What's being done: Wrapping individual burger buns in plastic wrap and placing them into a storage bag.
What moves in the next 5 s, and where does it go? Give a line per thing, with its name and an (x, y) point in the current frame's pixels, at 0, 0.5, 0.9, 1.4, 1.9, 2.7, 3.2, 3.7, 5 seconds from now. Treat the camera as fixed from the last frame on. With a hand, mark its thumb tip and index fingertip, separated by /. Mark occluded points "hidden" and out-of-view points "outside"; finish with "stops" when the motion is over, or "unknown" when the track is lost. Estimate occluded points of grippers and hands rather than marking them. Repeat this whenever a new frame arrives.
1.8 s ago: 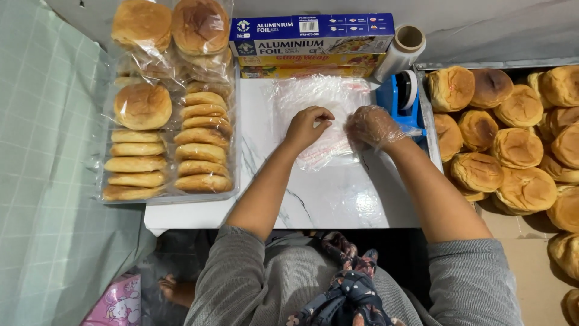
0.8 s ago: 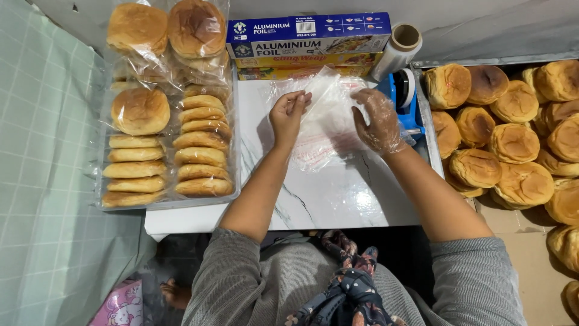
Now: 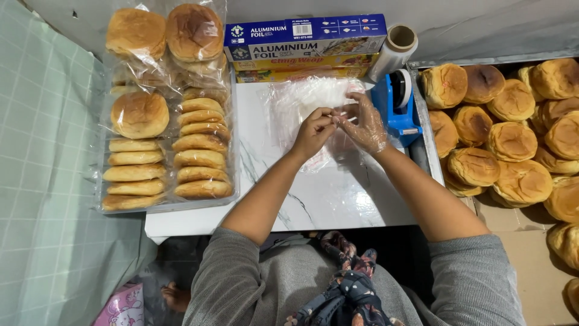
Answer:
golden burger bun: (523, 183) (523, 183) (523, 183) (523, 183) (523, 183) (523, 183) (523, 183) (523, 183) (561, 123)
clear plastic bag: (322, 113) (314, 101) (327, 103) (338, 101) (354, 106) (353, 138) (379, 123) (567, 131) (569, 121)
left hand: (337, 125)/(342, 123) (324, 114)/(329, 105) (324, 114)/(328, 107) (337, 121)/(343, 114) (361, 153)/(370, 148) (320, 110)/(324, 97) (310, 103)/(320, 94) (295, 101)/(302, 93) (290, 96)/(304, 90)
right hand: (333, 118)/(346, 95) (348, 113)/(353, 98) (340, 119)/(340, 118) (343, 117)/(338, 88) (366, 95)/(350, 75) (338, 114)/(317, 102) (357, 114)/(340, 95) (529, 110)/(526, 101) (563, 122)/(577, 101)

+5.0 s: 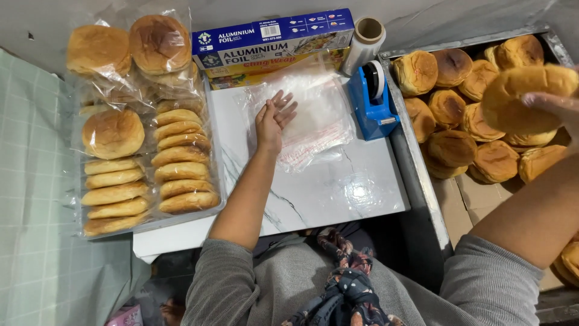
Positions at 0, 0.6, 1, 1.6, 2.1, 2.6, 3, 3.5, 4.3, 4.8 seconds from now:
golden burger bun: (527, 99) (366, 81) (372, 72) (337, 102) (321, 104) (324, 104) (314, 104) (311, 107) (296, 94) (317, 100)
clear plastic bag: (536, 96) (378, 83) (380, 78) (348, 105) (330, 108) (330, 107) (321, 108) (318, 107) (308, 87) (322, 87)
left hand: (267, 98)/(280, 90) (269, 98)/(283, 95) (269, 99)/(285, 97) (292, 102)/(294, 96) (311, 117)/(300, 97) (312, 123)/(301, 98) (314, 126)/(302, 105) (283, 102)/(307, 108) (293, 107)/(291, 95) (289, 108)/(301, 95)
right hand: (530, 97)/(541, 76) (369, 77)/(380, 66) (378, 65)/(389, 60) (339, 96)/(348, 91) (327, 119)/(331, 95) (325, 118)/(329, 102) (319, 121)/(324, 106) (326, 124)/(329, 106) (350, 84)/(354, 79) (335, 100)/(339, 90)

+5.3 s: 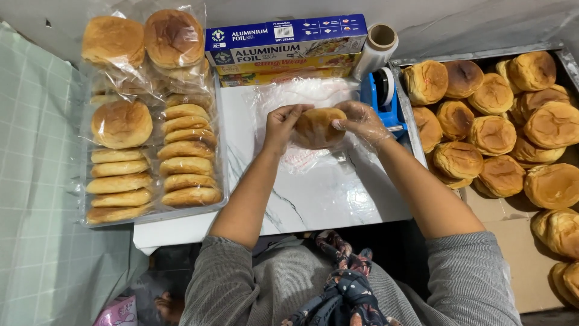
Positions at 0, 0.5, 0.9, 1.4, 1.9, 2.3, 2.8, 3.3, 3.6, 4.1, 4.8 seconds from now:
golden burger bun: (319, 128) (317, 123) (320, 119) (317, 109) (316, 116) (317, 114) (315, 111) (316, 109) (326, 103) (315, 116) (306, 109)
clear plastic bag: (320, 123) (319, 118) (320, 115) (317, 108) (317, 115) (317, 114) (315, 111) (316, 109) (326, 101) (316, 116) (307, 109)
left hand: (303, 104)/(309, 104) (293, 97)/(304, 99) (294, 100)/(300, 101) (293, 102)/(296, 108) (290, 109)/(292, 123) (293, 117)/(294, 126) (295, 114)/(298, 124) (306, 112)/(310, 119) (318, 117)/(292, 88) (317, 117)/(310, 107) (301, 107)/(292, 105)
right hand: (332, 124)/(333, 107) (351, 100)/(351, 98) (356, 97)/(356, 100) (347, 102)/(349, 105) (346, 110)/(348, 119) (342, 123)/(354, 120) (323, 128)/(322, 123) (329, 110)/(328, 102) (331, 115)/(335, 103) (325, 123)/(324, 119) (336, 131)/(338, 125)

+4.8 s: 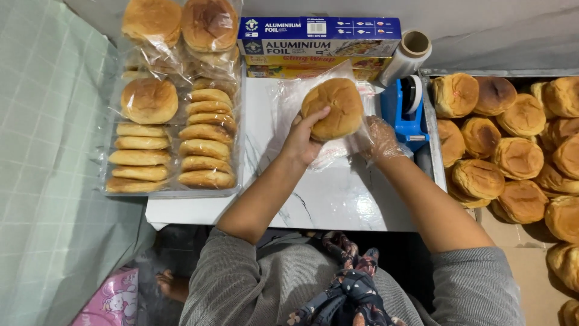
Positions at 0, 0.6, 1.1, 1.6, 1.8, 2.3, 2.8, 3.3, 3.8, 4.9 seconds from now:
golden burger bun: (332, 109) (119, 100) (144, 96) (150, 94) stops
clear plastic bag: (333, 109) (121, 102) (144, 99) (151, 97) stops
clear plastic bag: hidden hidden hidden hidden hidden (327, 121) (327, 121) (333, 123) (335, 124) (338, 109)
left hand: (328, 106)/(319, 103) (111, 93)/(88, 71) (142, 88)/(123, 72) (145, 84)/(131, 73) (138, 80)/(119, 64) (334, 146)/(343, 142) (336, 130)/(342, 124) (337, 129)/(341, 127) (339, 143)/(338, 136) (348, 131)/(355, 125)
right hand: (358, 134)/(361, 128) (357, 137)/(362, 134) (361, 140)/(363, 133) (358, 133)/(359, 143) (366, 141)/(362, 145) (355, 143)/(349, 126) (356, 135)/(352, 129) (353, 140)/(355, 134) (356, 129)/(360, 128) (354, 122)/(343, 119)

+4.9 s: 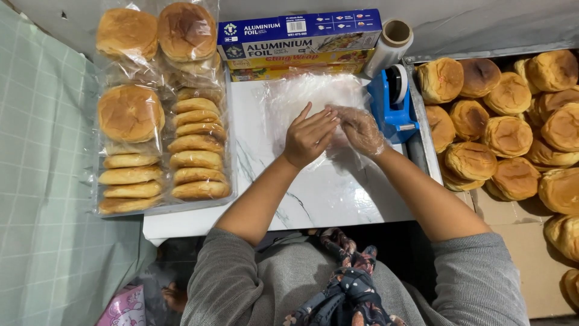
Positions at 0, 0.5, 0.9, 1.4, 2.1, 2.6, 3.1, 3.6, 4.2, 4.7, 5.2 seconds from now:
clear plastic bag: (321, 107) (319, 108) (323, 110) (320, 110) (321, 114) (336, 101) (351, 108) (363, 113) (355, 135) (351, 146) (354, 141)
left hand: (335, 128)/(341, 121) (302, 106)/(303, 100) (314, 112)/(299, 91) (323, 129)/(331, 122) (317, 116)/(327, 108) (333, 132)/(353, 124) (347, 147)/(368, 143) (354, 152)/(355, 124) (317, 115)/(322, 99) (317, 114)/(331, 109) (318, 116)/(324, 100)
right hand: (340, 118)/(329, 116) (338, 133)/(331, 116) (341, 115)/(343, 95) (354, 107)/(353, 97) (331, 136)/(332, 134) (346, 122)/(344, 85) (358, 101)/(355, 75) (354, 106)/(353, 77) (334, 132)/(324, 99) (327, 144)/(316, 132) (335, 138)/(321, 113)

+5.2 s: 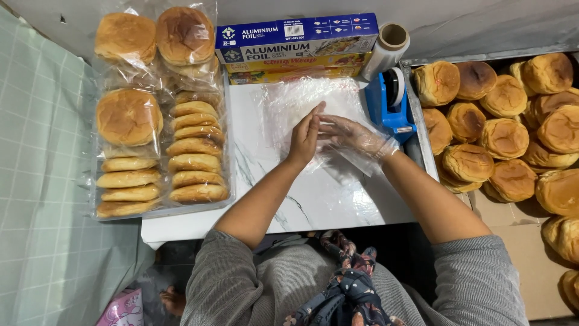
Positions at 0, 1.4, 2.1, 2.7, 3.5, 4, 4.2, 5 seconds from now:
golden burger bun: (559, 191) (559, 191) (570, 193) outside (375, 91) (352, 114) (345, 117) (324, 129)
clear plastic bag: (353, 143) outside outside outside (383, 97) (365, 117) (357, 121) (334, 130)
left hand: (317, 118)/(323, 103) (290, 106)/(299, 96) (290, 106)/(300, 96) (286, 104)/(297, 95) (276, 103)/(288, 94) (300, 103)/(308, 95) (322, 122)/(314, 101) (331, 133)/(322, 114)
right hand: (334, 140)/(319, 115) outside (558, 187)/outside outside (375, 86)/(383, 77) (354, 111)/(357, 101) (350, 115)/(352, 103) (339, 133)/(340, 110)

